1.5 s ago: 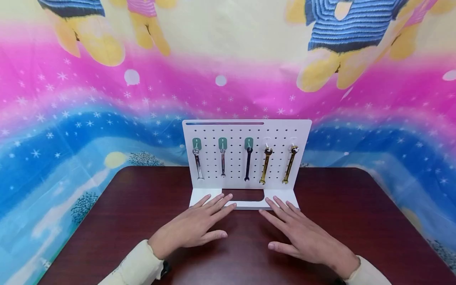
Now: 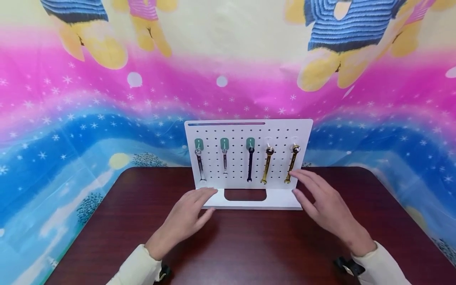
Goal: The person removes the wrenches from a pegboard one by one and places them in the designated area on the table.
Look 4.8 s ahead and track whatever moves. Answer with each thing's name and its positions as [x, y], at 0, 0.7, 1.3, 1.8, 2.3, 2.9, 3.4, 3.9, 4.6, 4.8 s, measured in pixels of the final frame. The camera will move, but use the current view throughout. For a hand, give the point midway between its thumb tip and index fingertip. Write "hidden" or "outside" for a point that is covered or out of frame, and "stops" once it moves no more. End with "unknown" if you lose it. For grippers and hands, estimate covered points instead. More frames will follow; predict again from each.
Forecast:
large silver wrench: [200, 165] [200, 165] [200, 165] [200, 165] [201, 165] [201, 169] [202, 173] [202, 175] stops
left hand: [218, 201] [203, 186] [199, 176] [202, 169] [205, 173] [203, 175] stops
right hand: [294, 182] [311, 137] [318, 123] [315, 121] stops

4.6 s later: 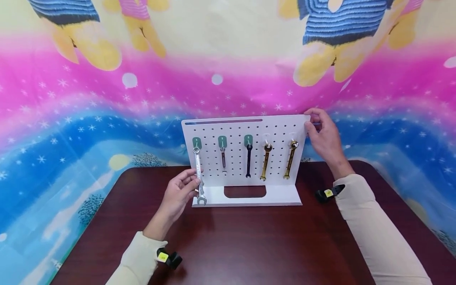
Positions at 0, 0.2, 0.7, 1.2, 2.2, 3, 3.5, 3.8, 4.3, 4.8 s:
large silver wrench: [199, 176] [200, 176] [198, 174] [189, 177] [181, 199] stops
left hand: [203, 176] [202, 175] [200, 174] [194, 178] [183, 200] [182, 202] [183, 201] [187, 195] [205, 178] [219, 168]

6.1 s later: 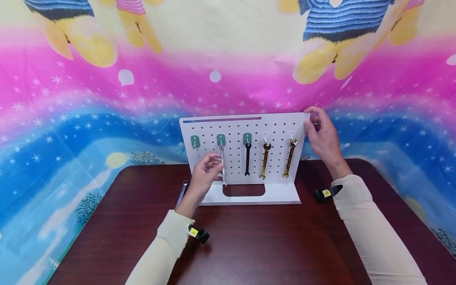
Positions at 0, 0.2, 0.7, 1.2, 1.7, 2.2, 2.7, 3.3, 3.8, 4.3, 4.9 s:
small silver wrench: [223, 165] [223, 166] [222, 166] [222, 167] [199, 174] [179, 186] [172, 197] [171, 203] stops
left hand: [225, 161] [225, 162] [224, 161] [223, 158] [201, 169] [183, 180] [175, 192] [174, 199] [174, 198] [178, 197] [217, 187]

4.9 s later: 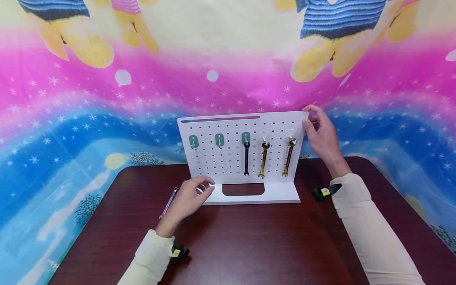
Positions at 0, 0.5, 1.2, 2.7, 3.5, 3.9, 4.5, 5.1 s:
left hand: [216, 187] [235, 176] [240, 165] [253, 167] [253, 165] [253, 164] [251, 162] [245, 160]

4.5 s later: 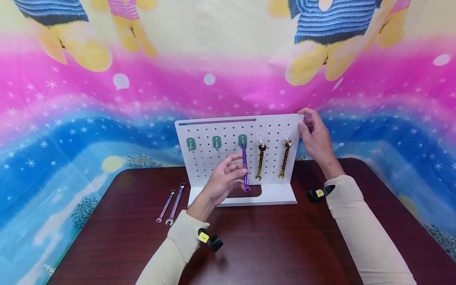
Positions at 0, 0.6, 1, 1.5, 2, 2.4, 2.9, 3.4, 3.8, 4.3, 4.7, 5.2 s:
dark purple wrench: [245, 168] [239, 166] [213, 177] [178, 190] [161, 198] [155, 202] [156, 203] [155, 204] [157, 202] [156, 204] stops
left hand: [248, 163] [241, 162] [215, 171] [181, 185] [165, 194] [159, 200] [159, 201] [159, 202] [159, 202] [177, 195] [217, 187] [249, 172]

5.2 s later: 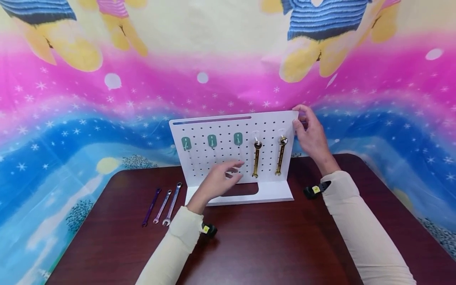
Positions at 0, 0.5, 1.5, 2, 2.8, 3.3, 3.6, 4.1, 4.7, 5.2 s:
gold wrench: [256, 160] [256, 160] [260, 163] [260, 168] [263, 170] [263, 169] [256, 170] [212, 186] [158, 195] [141, 202]
left hand: [245, 170] [256, 166] [264, 168] [265, 171] [267, 171] [267, 168] [259, 169] [216, 183] [162, 191] [146, 197]

